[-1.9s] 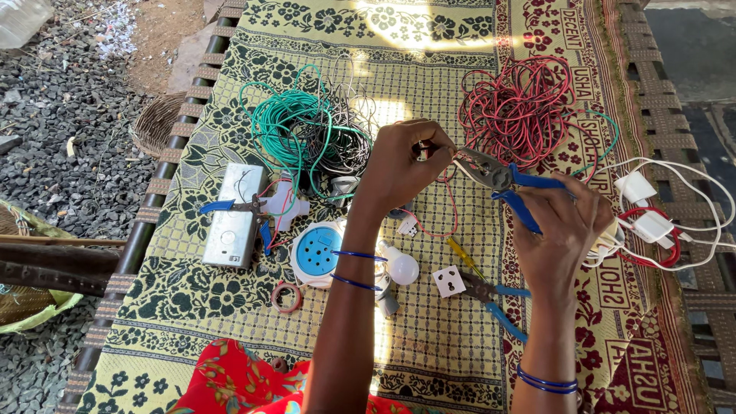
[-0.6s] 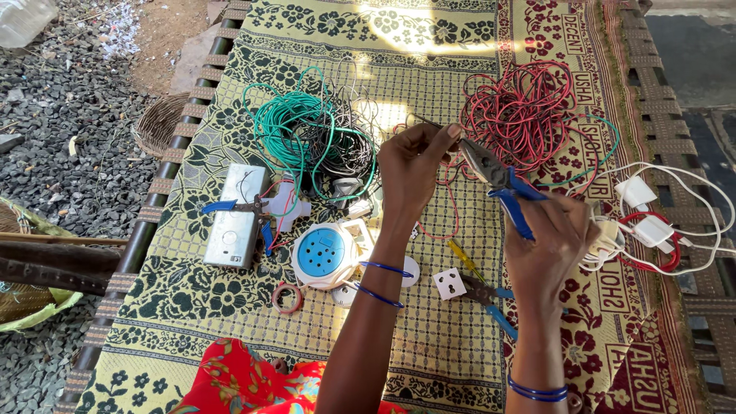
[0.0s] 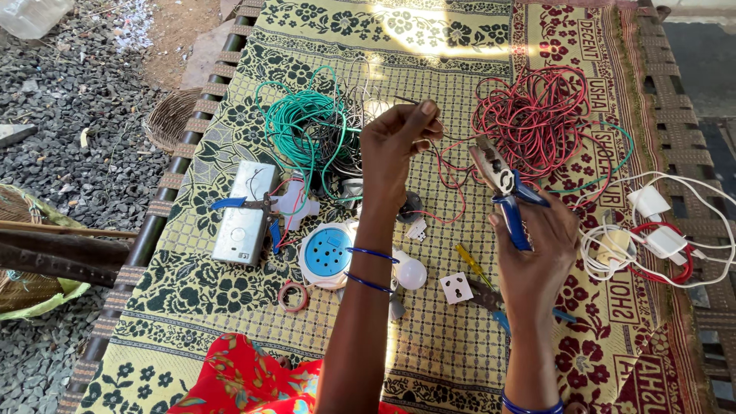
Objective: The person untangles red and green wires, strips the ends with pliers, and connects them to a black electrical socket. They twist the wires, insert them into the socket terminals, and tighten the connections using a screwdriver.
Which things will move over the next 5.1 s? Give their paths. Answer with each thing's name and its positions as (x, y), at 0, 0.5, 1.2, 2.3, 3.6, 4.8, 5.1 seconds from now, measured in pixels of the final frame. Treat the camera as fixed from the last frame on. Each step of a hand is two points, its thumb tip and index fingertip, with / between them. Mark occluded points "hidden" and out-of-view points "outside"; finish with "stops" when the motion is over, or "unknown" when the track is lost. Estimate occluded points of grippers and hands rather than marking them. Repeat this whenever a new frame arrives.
blue-handled combination pliers: (506, 185) (506, 179) (502, 184) (492, 188) (497, 188) (513, 230) (518, 231)
left hand: (428, 106)/(433, 115) (462, 119)/(467, 128) (456, 116)/(464, 125) (434, 97)/(441, 111) (459, 108)/(473, 119) (458, 111)/(480, 114) (483, 129)/(511, 133)
right hand: (494, 220)/(504, 210) (501, 209)/(513, 202) (494, 219)/(504, 209) (481, 227)/(493, 213) (483, 236)/(490, 217) (506, 233)/(515, 230) (521, 155)/(503, 140)

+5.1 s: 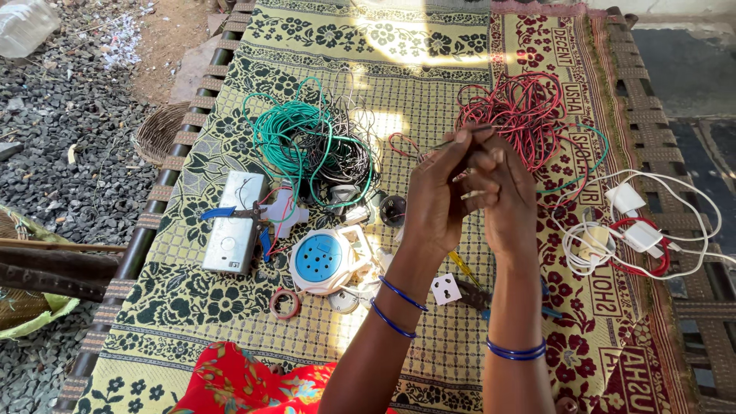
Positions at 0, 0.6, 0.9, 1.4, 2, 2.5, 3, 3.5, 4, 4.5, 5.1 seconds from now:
blue-handled combination pliers: (501, 228) (523, 229) stops
black bulb holder socket: (393, 210) (393, 210) (393, 210) (393, 210) (406, 202) (455, 163) (472, 166) (478, 167) stops
left hand: (460, 132)/(488, 134) (441, 160)/(429, 132) (427, 145)/(429, 147) (375, 144)/(378, 154) (414, 214)/(394, 187) (441, 201)/(441, 150) (450, 208)/(459, 152) (454, 206)/(463, 150) (455, 206)/(467, 149) (458, 207)/(470, 149) (457, 205)/(473, 148)
right hand: (499, 155)/(482, 141) (455, 151)/(446, 150) (452, 151)/(443, 160) (473, 183)/(471, 177) (484, 197)/(487, 185) (502, 196)/(507, 187) (495, 205)/(497, 195) (501, 204)/(503, 197) (501, 203)/(504, 200) (500, 202)/(503, 196) (495, 202)/(498, 203)

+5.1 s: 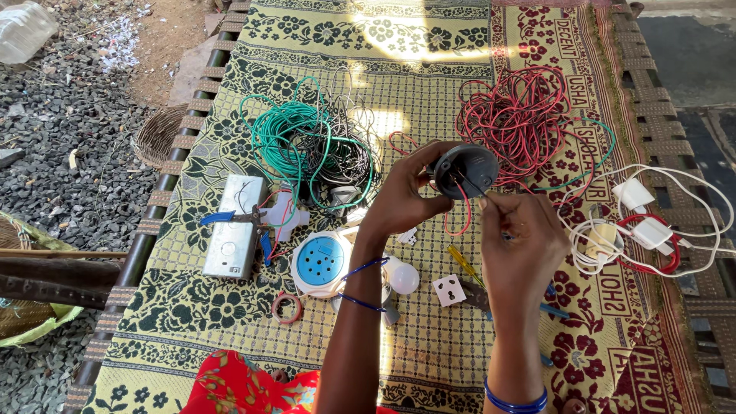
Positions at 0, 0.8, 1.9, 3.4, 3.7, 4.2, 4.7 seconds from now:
black bulb holder socket: (466, 171) (462, 173) (458, 165) (455, 177) (453, 177) (445, 174) (438, 180)
left hand: (450, 206)/(465, 147) (449, 205)/(466, 148) (459, 206)/(462, 151) (452, 212)/(458, 157) (457, 213)/(464, 157) (450, 205)/(458, 154) (442, 217)/(457, 166)
right hand: (488, 202)/(491, 203) (483, 198)/(487, 197) (450, 180)/(457, 170) (455, 184)/(457, 175) (449, 188)/(454, 182) (440, 185)/(446, 179) (435, 191)/(441, 185)

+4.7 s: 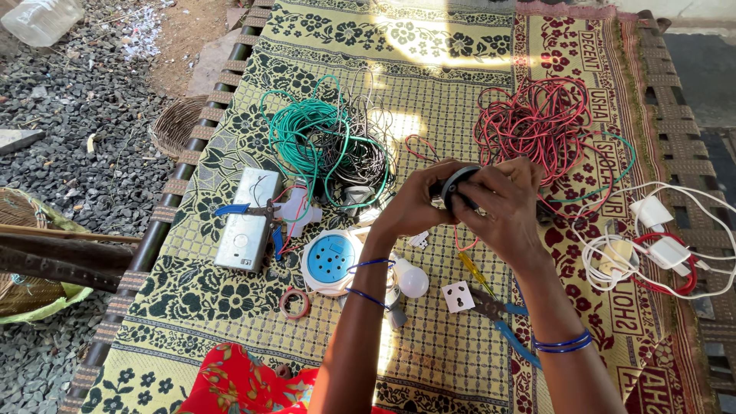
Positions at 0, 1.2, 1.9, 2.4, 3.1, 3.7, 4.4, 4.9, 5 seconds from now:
black bulb holder socket: (458, 185) (456, 178) (462, 179) (460, 181) (469, 176) (457, 170) (457, 169) (454, 169) (446, 169)
left hand: (460, 223)/(477, 172) (459, 215)/(464, 159) (467, 204)/(467, 158) (462, 205)/(477, 159) (469, 201)/(477, 158) (465, 195)/(462, 151) (463, 195)/(463, 153) (458, 196)/(457, 153) (456, 195)/(453, 152)
right hand: (454, 196)/(461, 190) (454, 196)/(452, 187) (473, 173)/(475, 173) (460, 187)/(470, 185) (465, 193)/(468, 185) (492, 178)/(502, 161) (469, 192)/(472, 190) (464, 190)/(471, 181) (467, 191)/(473, 180)

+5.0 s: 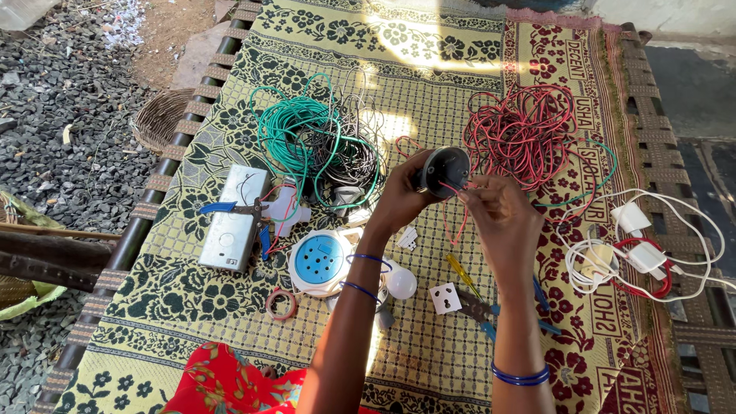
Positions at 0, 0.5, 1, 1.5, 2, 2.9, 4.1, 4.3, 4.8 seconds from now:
black bulb holder socket: (444, 173) (429, 166) (322, 100) (318, 81) (349, 98) (450, 201) (444, 197) (438, 183) (456, 172)
tangled red and black wire: (522, 137) (527, 134) (527, 134) (528, 125) (547, 106) (586, 93) (591, 93) (597, 92) (606, 97)
left hand: (452, 199)/(452, 155) (433, 189)/(430, 152) (347, 125)/(320, 83) (347, 109)/(317, 75) (368, 107)/(359, 80) (438, 211)/(462, 168) (447, 192)/(452, 170) (434, 170)/(436, 157) (439, 145)/(462, 159)
right hand: (465, 195)/(471, 184) (471, 193)/(477, 181) (450, 215)/(473, 201) (425, 190)/(428, 175) (528, 157)/(504, 136) (536, 192)/(531, 179) (464, 208)/(464, 201) (464, 199)/(465, 194) (473, 185)/(478, 179)

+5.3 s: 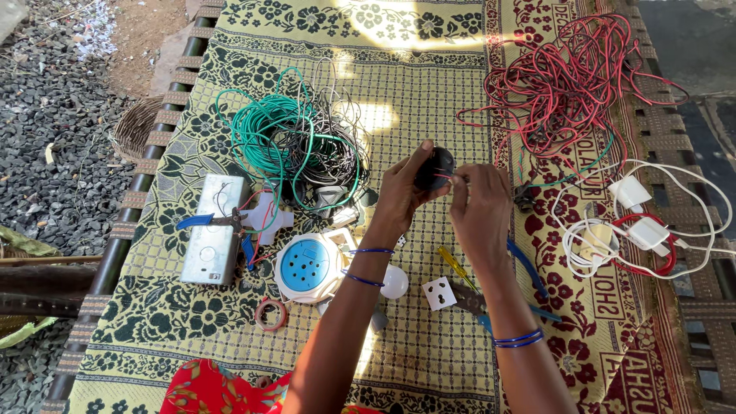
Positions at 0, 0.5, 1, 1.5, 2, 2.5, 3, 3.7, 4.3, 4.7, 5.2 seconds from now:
black bulb holder socket: (434, 169) (418, 149) (418, 152) (440, 160) (454, 159) (442, 157) (445, 156) (441, 165) (438, 155) (444, 152) (446, 154)
left hand: (422, 145)/(435, 157) (424, 161)/(422, 126) (443, 180)/(413, 114) (450, 185)/(441, 134) (451, 186)/(454, 134) (448, 183)/(439, 131) (449, 179)/(430, 125) (437, 161)/(428, 135) (446, 161)/(430, 129) (456, 164)/(437, 131) (457, 170)/(442, 130)
right hand: (464, 174)/(467, 172) (492, 169)/(493, 164) (484, 173)/(490, 178) (479, 169)/(488, 181) (476, 175)/(484, 177) (470, 177)/(471, 171) (472, 177)/(472, 170) (488, 182)/(482, 169) (477, 187)/(469, 181) (482, 192)/(469, 178) (467, 192)/(457, 182)

